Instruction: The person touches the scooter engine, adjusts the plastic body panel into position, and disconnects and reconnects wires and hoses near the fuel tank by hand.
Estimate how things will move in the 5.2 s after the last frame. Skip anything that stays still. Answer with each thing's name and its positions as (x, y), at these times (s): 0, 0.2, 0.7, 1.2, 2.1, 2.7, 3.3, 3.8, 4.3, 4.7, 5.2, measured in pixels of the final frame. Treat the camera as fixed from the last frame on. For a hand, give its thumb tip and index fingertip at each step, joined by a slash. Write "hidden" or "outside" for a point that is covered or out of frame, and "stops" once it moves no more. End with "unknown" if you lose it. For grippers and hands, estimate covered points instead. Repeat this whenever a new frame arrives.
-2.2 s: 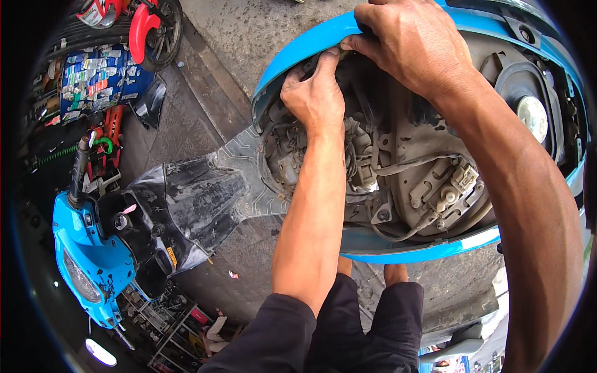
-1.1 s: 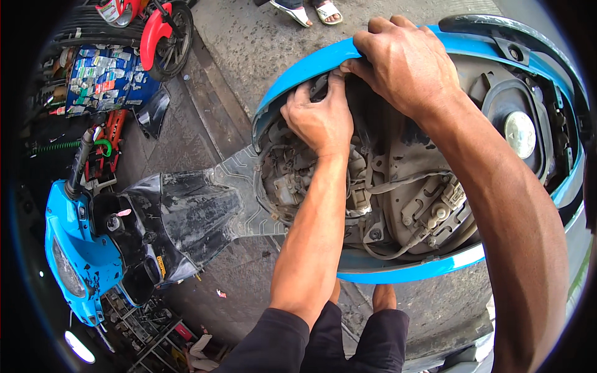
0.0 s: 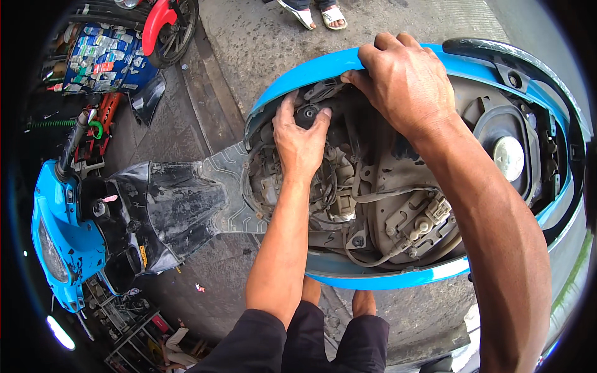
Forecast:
blue plastic scooter side panel: (350, 60) (350, 61) (330, 71) (346, 65) (340, 59) (346, 60) (344, 62) (323, 68) (325, 66) (331, 63) (338, 65)
left hand: (326, 109)/(298, 91) (330, 97)/(315, 86) (376, 133)/(369, 125) (350, 82)/(320, 94) (325, 96)/(301, 92) (331, 80)/(315, 82) (319, 78)/(318, 79) (339, 100)/(335, 77) (367, 91)/(368, 73) (360, 78)/(359, 72) (353, 73)/(356, 68)
right hand: (357, 72)/(374, 61) (366, 73)/(383, 63) (378, 77)/(397, 68) (366, 76)/(389, 69) (356, 73)/(363, 63) (354, 72)/(373, 60) (362, 73)/(385, 62) (363, 72)/(395, 64) (363, 72)/(394, 63) (366, 73)/(394, 64) (369, 76)/(391, 66)

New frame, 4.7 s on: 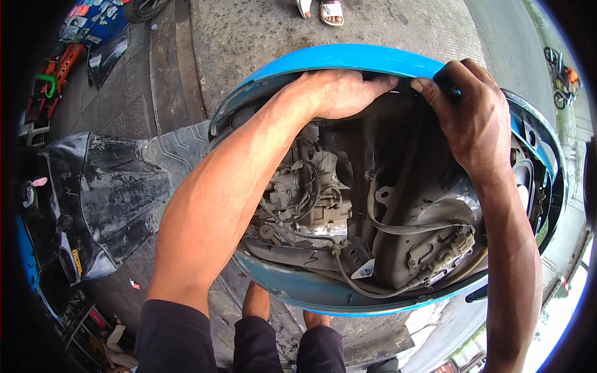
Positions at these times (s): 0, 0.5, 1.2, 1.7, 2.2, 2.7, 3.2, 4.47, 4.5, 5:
blue plastic scooter side panel: (368, 58) (374, 65) (388, 90) (377, 101) (383, 107) (385, 88) (360, 78) (379, 76) stops
left hand: (391, 86)/(384, 77) (392, 79)/(385, 72) (356, 99)/(361, 92) (357, 108)/(361, 102) (366, 120)/(372, 109) (358, 102)/(352, 96) (239, 172)/(236, 152) (40, 145)/(37, 160) (39, 144)/(36, 160) (40, 155)/(36, 165)
right hand: (420, 86)/(445, 87) (421, 90)/(444, 89) (421, 105)/(446, 98) (420, 114)/(445, 106) (423, 118)/(448, 110) (424, 106)/(451, 100) (421, 103)/(433, 78) (477, 201)/(497, 160) (478, 201)/(498, 160) (486, 202)/(497, 166)

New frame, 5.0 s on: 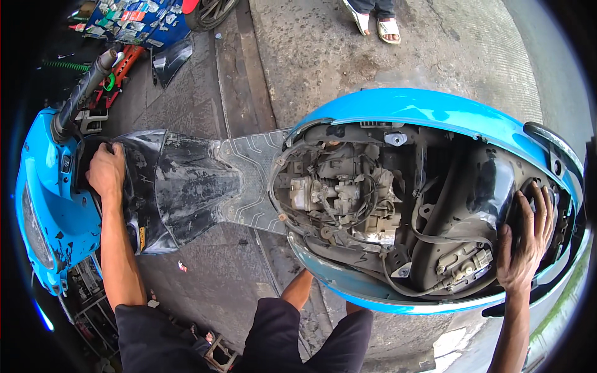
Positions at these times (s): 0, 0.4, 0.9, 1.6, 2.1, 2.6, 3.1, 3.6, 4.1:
left hand: (115, 143)/(109, 151) (126, 154)/(119, 146) (413, 124)/(397, 112) (440, 117)/(417, 108) (457, 112)/(426, 101) (461, 121)/(425, 105) (462, 123)/(430, 110) (468, 122)/(432, 108) (467, 122)/(437, 106)

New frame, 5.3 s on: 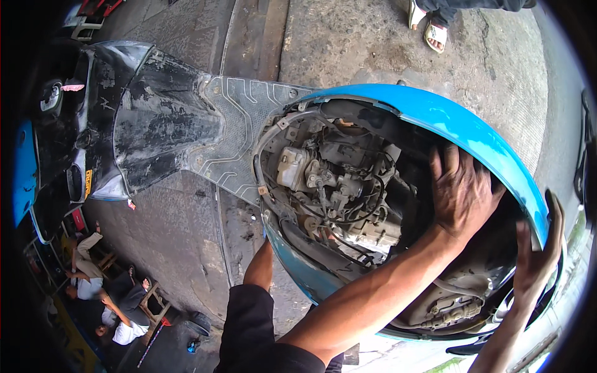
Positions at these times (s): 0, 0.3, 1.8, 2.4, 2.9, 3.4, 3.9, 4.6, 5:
blue plastic scooter side panel: (471, 132) (472, 128) (477, 151) (481, 152) (480, 154) (488, 146) (489, 147) (486, 151) (480, 154)
left hand: (507, 183)/(482, 149) (514, 179)/(490, 149) (469, 152)/(447, 120) (484, 153)/(466, 133) (480, 156)/(464, 131) (484, 163)/(467, 133) (473, 166)/(463, 134) (482, 167)/(483, 146) (471, 165)/(468, 145)
right hand: (525, 218)/(552, 192) (523, 209)/(533, 198) (507, 198)/(518, 200) (512, 195)/(523, 192) (515, 199)/(527, 198) (518, 198)/(529, 199) (519, 202)/(529, 206) stops

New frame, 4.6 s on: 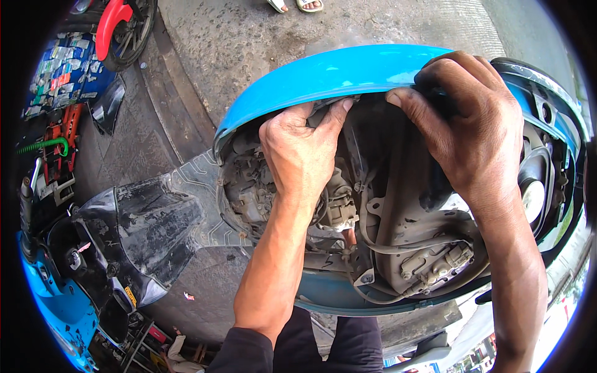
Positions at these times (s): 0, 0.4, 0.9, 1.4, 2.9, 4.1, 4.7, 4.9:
blue plastic scooter side panel: (373, 69) (372, 79) (365, 84) (367, 72) (374, 63) hidden (359, 75) (359, 75)
left hand: (348, 100)/(332, 81) (341, 106)/(324, 93) (348, 120)/(332, 102) (418, 162)/(392, 108) (260, 134)/(257, 120) (249, 233)/(248, 225) (277, 334)/(283, 329) (279, 333)/(282, 330)
right hand: (409, 94)/(432, 82) (409, 100)/(429, 86) (408, 103)/(427, 87) (437, 96)/(454, 84) (409, 97)/(437, 87) unknown

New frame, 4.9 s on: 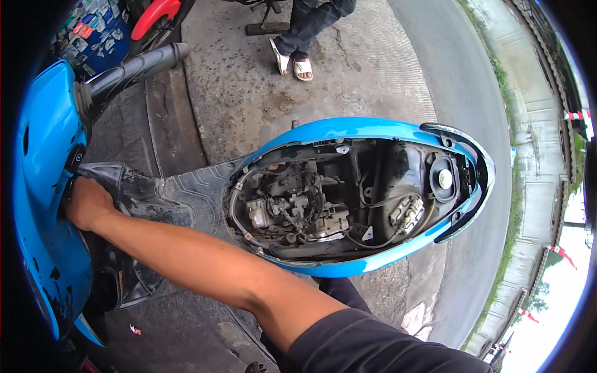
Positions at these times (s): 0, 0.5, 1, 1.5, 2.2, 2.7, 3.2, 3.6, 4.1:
grey sleeved fuel pump cable: (387, 200) (387, 200) (387, 200) (401, 199) (397, 200) (393, 202) (398, 194) (402, 190) (402, 190)
left hand: (254, 361)/(256, 358) (203, 319)/(204, 320) (307, 264)/(305, 264) (399, 201)/(396, 194) (403, 203)/(400, 201) (399, 204)/(397, 203) (393, 198)/(395, 191) (409, 221)/(411, 209) (401, 227)/(409, 212)
right hand: (71, 200)/(87, 195) (252, 269)/(254, 265) (346, 267)/(349, 263) (414, 207)/(415, 205) (413, 206)/(412, 206) (413, 210)/(412, 208) (423, 197)/(424, 188) (414, 202)/(417, 193) (411, 198)/(412, 191)

